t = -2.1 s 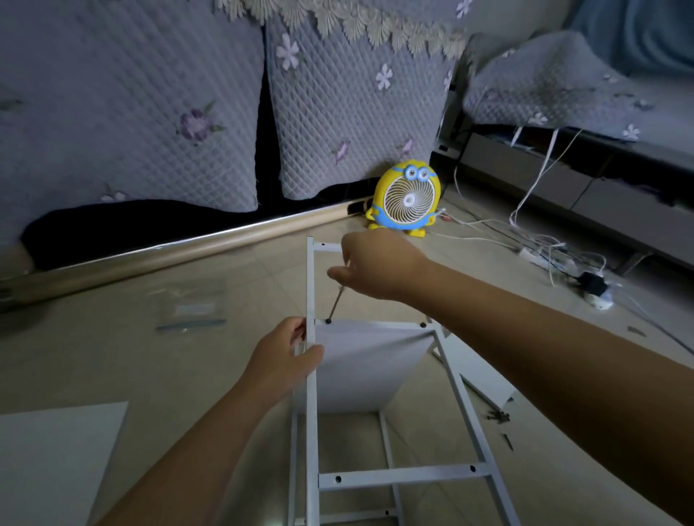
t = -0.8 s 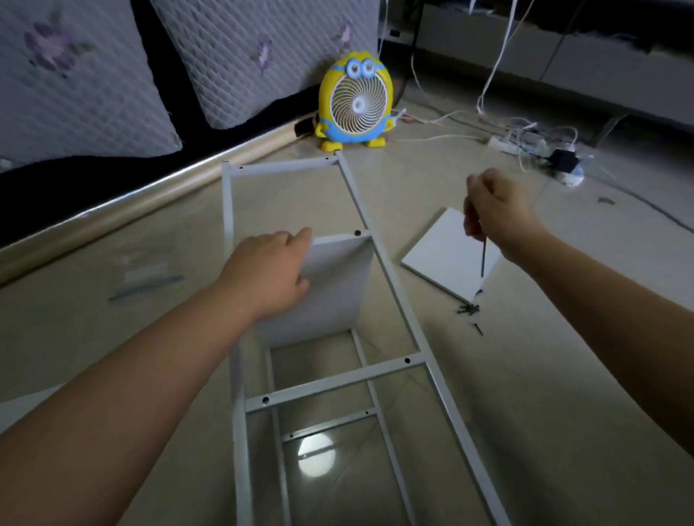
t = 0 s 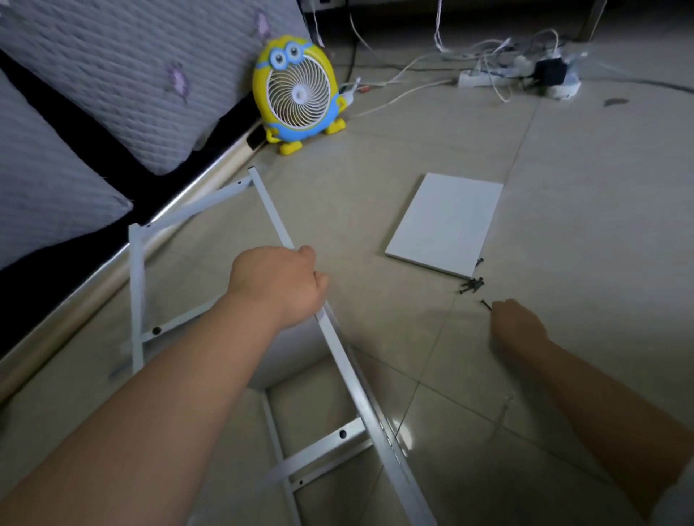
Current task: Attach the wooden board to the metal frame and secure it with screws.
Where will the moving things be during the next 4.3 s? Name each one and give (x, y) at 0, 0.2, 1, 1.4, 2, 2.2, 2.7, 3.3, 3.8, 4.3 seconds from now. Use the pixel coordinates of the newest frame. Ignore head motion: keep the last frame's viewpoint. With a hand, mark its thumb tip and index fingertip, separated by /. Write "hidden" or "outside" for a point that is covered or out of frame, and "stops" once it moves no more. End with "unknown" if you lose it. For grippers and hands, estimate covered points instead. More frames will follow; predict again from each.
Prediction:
white metal rack frame: (266, 363) (262, 368) (264, 334) (259, 337) (255, 327) (251, 323) (241, 348) (168, 415) (171, 407) (164, 408)
small white wooden board: (447, 223) (447, 223) (447, 223) (447, 223) (447, 223) (452, 220) (411, 190) (366, 275) (329, 294) (289, 277)
black screw: (486, 305) hidden hidden hidden (503, 344) stops
left hand: (314, 258)/(299, 265) (317, 266)/(300, 269) (305, 265)/(296, 268) (303, 266)/(295, 265) (304, 275)/(298, 268) (303, 276)/(299, 270) (303, 295)/(303, 282) (257, 372)/(299, 293) (241, 375)/(266, 279) (241, 382)/(262, 336)
right hand: (502, 316)/(498, 310) (482, 310)/(476, 297) (461, 315)/(456, 309) (465, 408)/(457, 378) (444, 273)/(450, 249) (449, 276)/(453, 255) (435, 158)/(429, 150) (380, 261)/(386, 237) (359, 300)/(373, 309) (326, 293)/(320, 276)

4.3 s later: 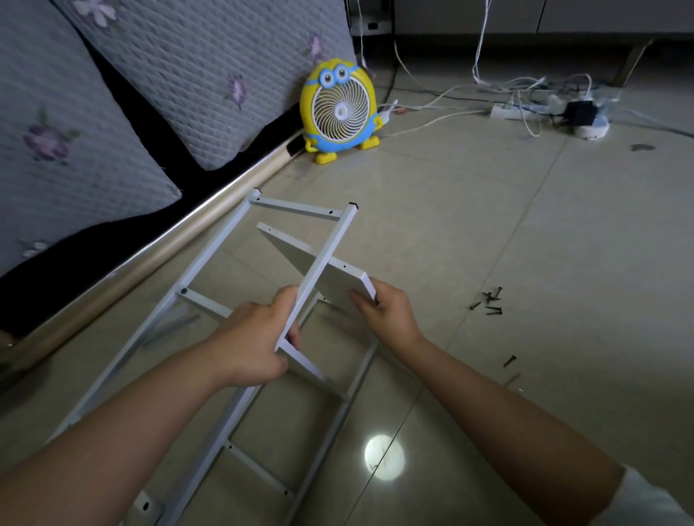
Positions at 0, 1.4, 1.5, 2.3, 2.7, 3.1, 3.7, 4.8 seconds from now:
white metal rack frame: (217, 363) (250, 349) (248, 347) (256, 339) (258, 336) (255, 336) (257, 326) (257, 338)
small white wooden board: (318, 274) (330, 265) (331, 266) (337, 254) (331, 258) (334, 253) (334, 250) (343, 264)
left hand: (279, 353)/(300, 317) (324, 341)/(329, 313) (339, 326)/(334, 304) (356, 271)/(363, 226) (356, 268)/(365, 226) (356, 270)/(365, 225) (375, 226)/(358, 229) (361, 229)/(353, 227)
right hand: (354, 290)/(350, 275) (364, 272)/(360, 266) (364, 274)/(358, 269) (366, 265)/(360, 259) (359, 266)/(354, 261) (363, 264)/(360, 257) (363, 264)/(361, 267) (362, 262)/(359, 249)

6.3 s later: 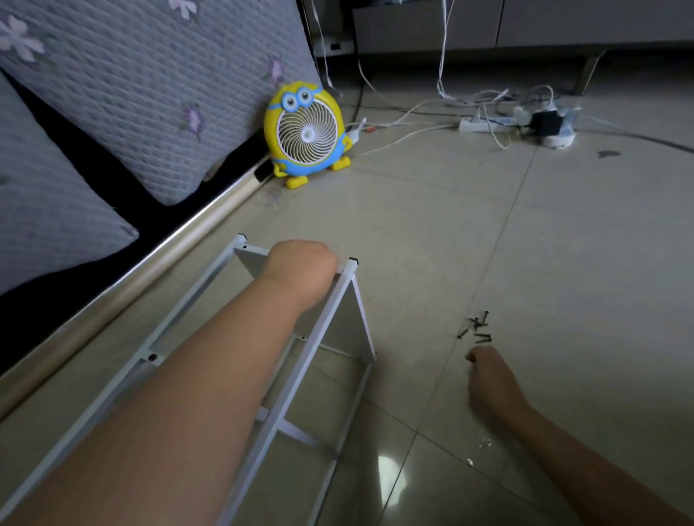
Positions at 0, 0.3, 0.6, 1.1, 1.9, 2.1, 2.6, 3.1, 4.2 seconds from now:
white metal rack frame: (217, 401) (214, 406) (214, 409) (237, 399) (236, 411) (238, 408) (234, 411) (239, 408) (249, 399)
small white wooden board: (325, 309) (319, 309) (314, 316) (305, 315) (300, 313) (300, 311) (297, 312) (292, 311) (289, 311)
black screw: hidden (390, 279) hidden hidden hidden hidden hidden hidden (305, 271)
left hand: (320, 259)/(324, 262) (324, 261)/(323, 264) (329, 264)/(325, 268) (336, 264)/(333, 266) (323, 273)/(317, 276) (325, 273)/(312, 276) (318, 276)/(302, 280) (310, 273)/(313, 269) (308, 265)/(314, 249)
right hand: (480, 369)/(469, 361) (401, 278)/(384, 280) (359, 281)/(352, 282) (356, 278)/(344, 269) (342, 283)/(335, 272) (345, 279)/(338, 271) (347, 278)/(331, 284) (342, 279)/(328, 282) (318, 259)/(321, 257)

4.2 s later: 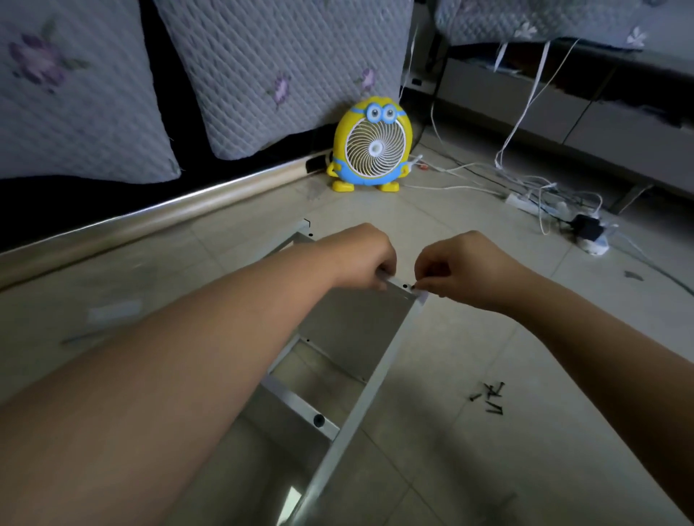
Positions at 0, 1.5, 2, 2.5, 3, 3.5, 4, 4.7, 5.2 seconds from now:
white metal rack frame: (276, 396) (281, 398) (282, 395) (274, 392) (255, 388) (255, 386) (263, 381) stops
clear-handled screwdriver: (499, 506) (499, 506) (499, 506) (499, 506) (498, 516) (494, 347) (474, 248) (450, 240) (440, 228)
black screw: (413, 287) hidden (399, 280) stops
left hand: (389, 278)/(394, 264) (373, 277)/(375, 259) (375, 275)/(376, 258) (370, 286)/(358, 274) (359, 275)/(347, 276) (368, 266)/(361, 265) (378, 273)/(360, 266) (384, 274)/(364, 264) (386, 272)/(373, 261)
right hand: (414, 279)/(414, 277) (387, 271)/(410, 279) (399, 272)/(396, 272) (400, 276)/(409, 259) outside/(458, 509) (509, 329)/(501, 329) (492, 205)/(492, 211) (469, 197)/(466, 204) (433, 196)/(440, 206)

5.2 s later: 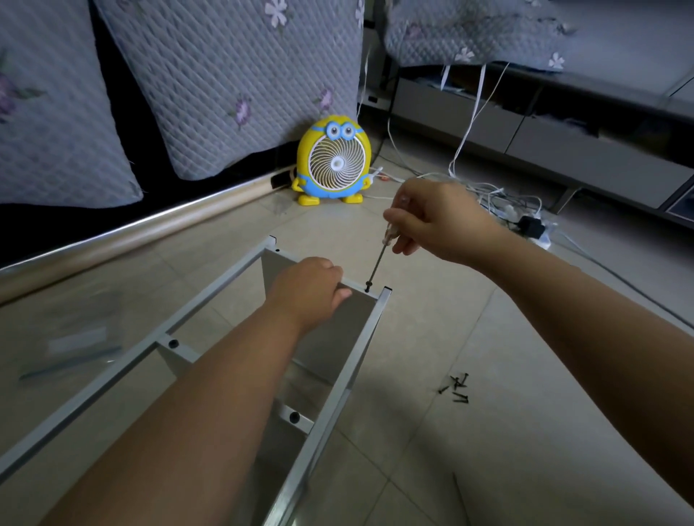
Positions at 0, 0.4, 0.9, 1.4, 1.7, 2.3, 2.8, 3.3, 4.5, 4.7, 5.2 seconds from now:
left hand: (351, 279)/(338, 270) (352, 279)/(338, 273) (352, 277)/(337, 272) (351, 278)/(334, 277) (352, 278)/(334, 277) (352, 278)/(333, 275) (352, 278)/(332, 277) (347, 276)/(334, 275) (327, 276)/(335, 274) stops
right hand: (384, 210)/(391, 218) (390, 204)/(416, 231) (377, 237)/(374, 223) (371, 217)/(389, 226) (374, 226)/(387, 231) (390, 227)/(383, 224) (363, 199)/(395, 219) (384, 228)/(393, 229) (385, 215)/(406, 231) (392, 230)/(388, 226) (389, 217)/(410, 224)

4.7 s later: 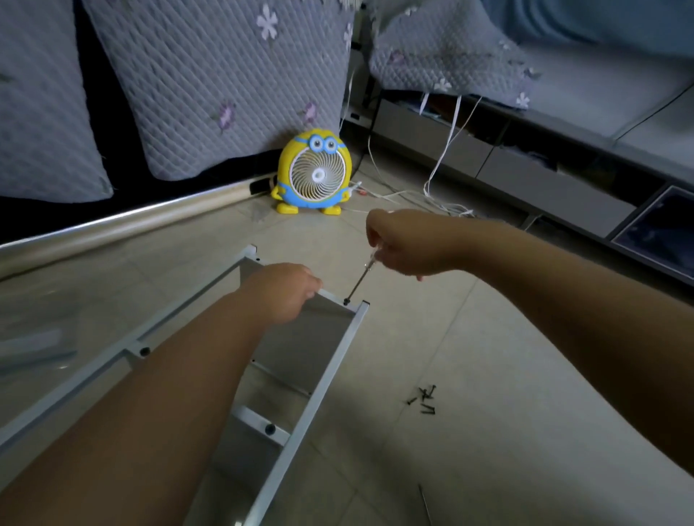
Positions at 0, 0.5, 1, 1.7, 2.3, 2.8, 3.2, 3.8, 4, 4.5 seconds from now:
clear-handled screwdriver: (370, 262) (369, 265) (363, 266) (361, 270) (352, 284) (360, 279) (355, 270) (366, 264) (372, 269) (421, 281)
left hand: (305, 288)/(315, 283) (305, 286)/(312, 286) (304, 285)/(312, 285) (310, 283)/(318, 279) (310, 282)/(319, 282) (311, 279)/(317, 279) (311, 283)/(320, 283) (311, 284)/(318, 283) (310, 284)/(317, 284) (341, 297)/(311, 289)
right hand: (373, 249)/(370, 244) (371, 236)/(391, 244) (359, 246)/(363, 243) (359, 255)/(359, 243) (349, 256)/(361, 270) (359, 250)/(367, 254) (343, 259)/(349, 244) (369, 225)/(376, 235) (385, 239)/(392, 249) (426, 251)/(424, 265)

